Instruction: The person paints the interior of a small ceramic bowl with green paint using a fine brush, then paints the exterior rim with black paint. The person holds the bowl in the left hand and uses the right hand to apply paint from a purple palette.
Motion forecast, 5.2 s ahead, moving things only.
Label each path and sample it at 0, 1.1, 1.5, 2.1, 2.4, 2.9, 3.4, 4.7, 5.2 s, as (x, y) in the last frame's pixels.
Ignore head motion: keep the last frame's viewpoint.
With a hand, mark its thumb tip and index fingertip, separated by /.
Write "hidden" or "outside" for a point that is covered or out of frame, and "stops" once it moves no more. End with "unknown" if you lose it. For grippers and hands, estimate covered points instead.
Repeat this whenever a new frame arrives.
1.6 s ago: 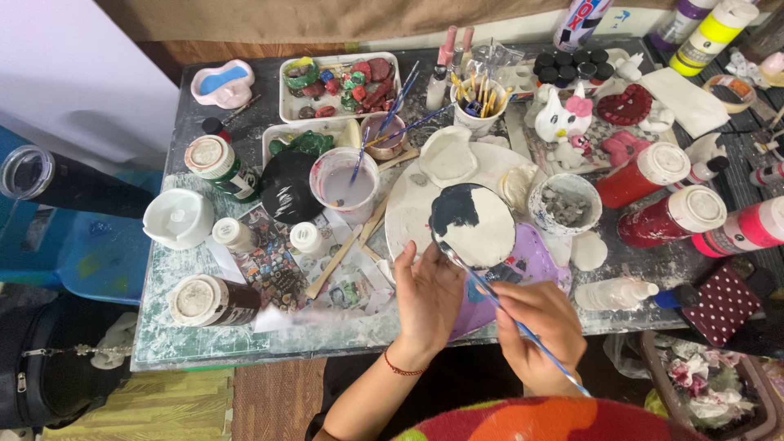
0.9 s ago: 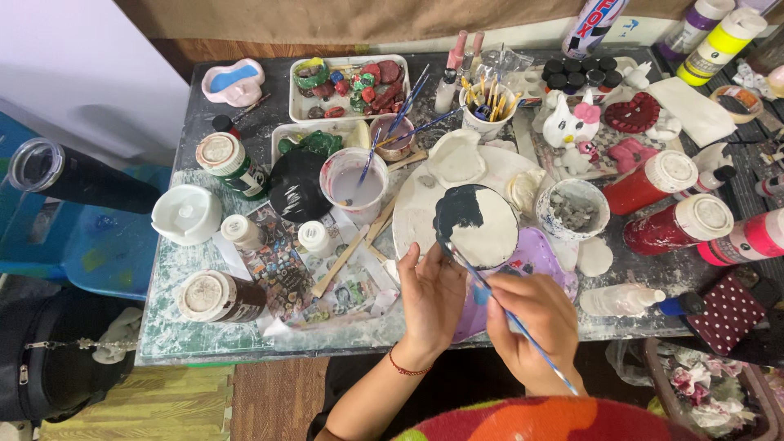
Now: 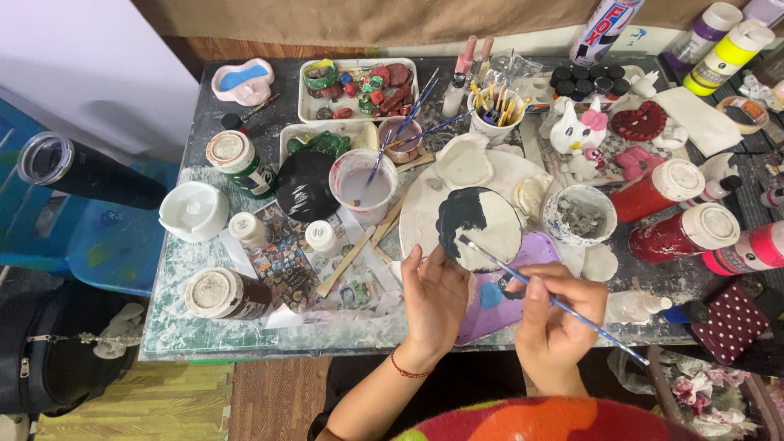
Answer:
small white and dark green ceramic bowl: (480, 229) (474, 228) (471, 228) (471, 228) (470, 229) (472, 227) (473, 224) (391, 208) (306, 217)
fine paintbrush with blue handle: (554, 300) (563, 299) (537, 336) (560, 344) (563, 343) (637, 344) (584, 336) (617, 266) (416, 184)
left hand: (414, 248)/(466, 230) (407, 248)/(459, 228) (404, 248)/(455, 227) (404, 244)/(458, 225) (403, 243)/(458, 225) (405, 243)/(459, 226) (408, 238)/(463, 221) (330, 242)/(381, 208) (263, 272)/(299, 228)
right hand: (525, 282)/(544, 280) (530, 283)/(545, 281) (514, 313)/(530, 309) (530, 314)/(538, 306) (530, 329)/(542, 307) (615, 322)/(629, 315) (569, 320)/(578, 322) (604, 258)/(624, 262) (403, 187)/(415, 184)

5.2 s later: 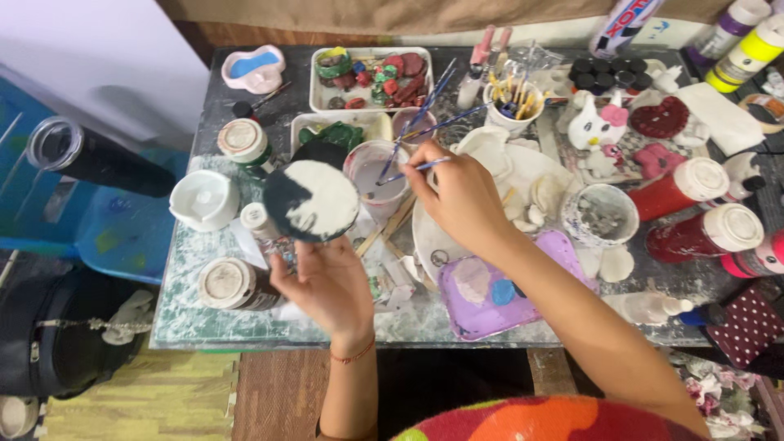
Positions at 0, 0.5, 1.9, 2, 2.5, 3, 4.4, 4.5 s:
small white and dark green ceramic bowl: (311, 201) (357, 194) (453, 195) stops
fine paintbrush with blue handle: (423, 167) (505, 183) (571, 330) (578, 325) (579, 328) (568, 334) (571, 321) (577, 326)
left hand: (269, 258)/(303, 212) (307, 245)/(351, 202) (393, 223)/(441, 196) stops
right hand: (409, 170)/(422, 166) (532, 178)/(526, 184) (563, 318)/(570, 317) (569, 318)/(578, 317) (569, 320)/(577, 318) (562, 321)/(571, 321) (570, 317)/(575, 313) (571, 316)/(578, 314)

